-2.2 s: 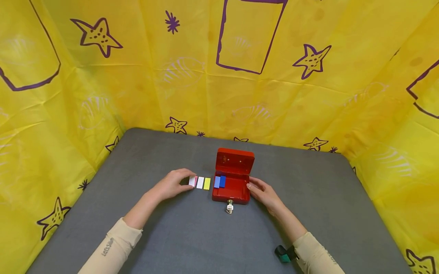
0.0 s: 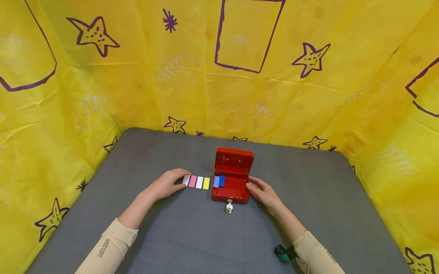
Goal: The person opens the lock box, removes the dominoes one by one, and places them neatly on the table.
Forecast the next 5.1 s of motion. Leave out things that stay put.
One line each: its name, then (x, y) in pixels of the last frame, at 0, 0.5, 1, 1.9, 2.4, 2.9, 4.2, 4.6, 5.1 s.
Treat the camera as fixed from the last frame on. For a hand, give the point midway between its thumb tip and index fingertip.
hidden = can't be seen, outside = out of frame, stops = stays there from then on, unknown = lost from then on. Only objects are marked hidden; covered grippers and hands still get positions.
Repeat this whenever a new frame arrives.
dark blue domino: (222, 181) (222, 181) (222, 181) (222, 181) (222, 181) (222, 181) hidden hidden (229, 187)
left hand: (185, 181) (187, 181) (189, 180) (202, 181) (213, 182) (220, 182) (226, 188) (231, 191) (234, 189)

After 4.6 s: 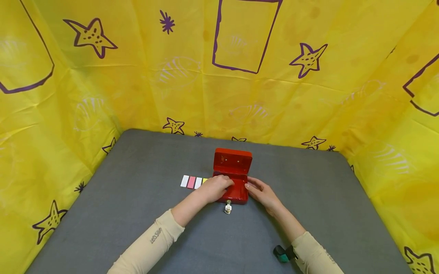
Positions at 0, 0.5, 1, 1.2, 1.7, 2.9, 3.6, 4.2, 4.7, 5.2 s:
dark blue domino: hidden (228, 188) (228, 185) (228, 186) (228, 187) (229, 184) (224, 181) (211, 182) (199, 180) (188, 181)
left hand: (229, 191) (232, 189) (230, 188) (230, 189) (229, 189) (229, 185) (223, 183) (210, 182) (198, 182) (186, 183)

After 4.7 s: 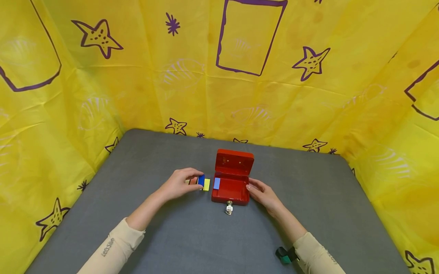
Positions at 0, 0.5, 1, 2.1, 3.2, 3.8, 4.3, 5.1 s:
dark blue domino: (201, 180) (190, 181) (181, 180) stops
left hand: (200, 182) (188, 183) (180, 182) (178, 181) (180, 177) (186, 179) (192, 184) (202, 186)

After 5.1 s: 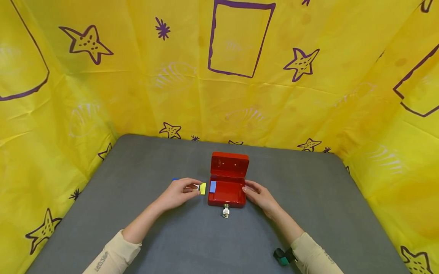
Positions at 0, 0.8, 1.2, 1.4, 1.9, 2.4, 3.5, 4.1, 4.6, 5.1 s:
light blue domino: (213, 186) (213, 186) (213, 186) hidden hidden hidden hidden (224, 189) (227, 191) (232, 193)
left hand: (198, 190) (214, 190) (218, 191) (219, 191) (220, 193) (218, 192) (230, 195) (221, 183) (225, 188) (230, 193)

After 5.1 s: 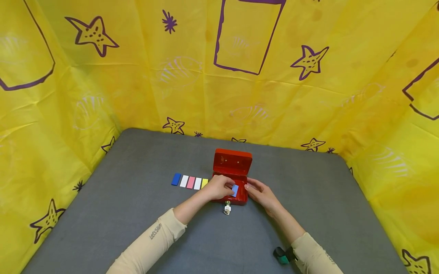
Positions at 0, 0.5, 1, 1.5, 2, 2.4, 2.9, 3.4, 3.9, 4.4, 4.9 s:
light blue domino: (235, 190) (236, 192) (238, 191) (238, 192) (239, 193) (237, 191) (234, 188) (221, 181) (203, 175) (185, 177) (171, 177)
left hand: (233, 190) (233, 192) (236, 192) (237, 192) (238, 193) (236, 192) (232, 189) (218, 183) (199, 178) (181, 179) (166, 179)

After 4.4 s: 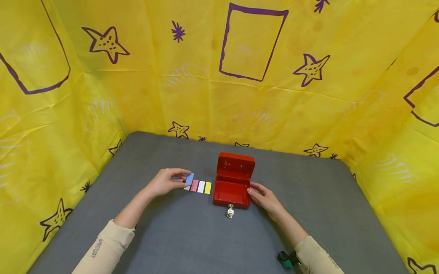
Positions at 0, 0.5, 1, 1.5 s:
light blue domino: (189, 179) (175, 180) (171, 181) (172, 181)
left hand: (185, 181) (171, 180) (167, 182) (168, 182)

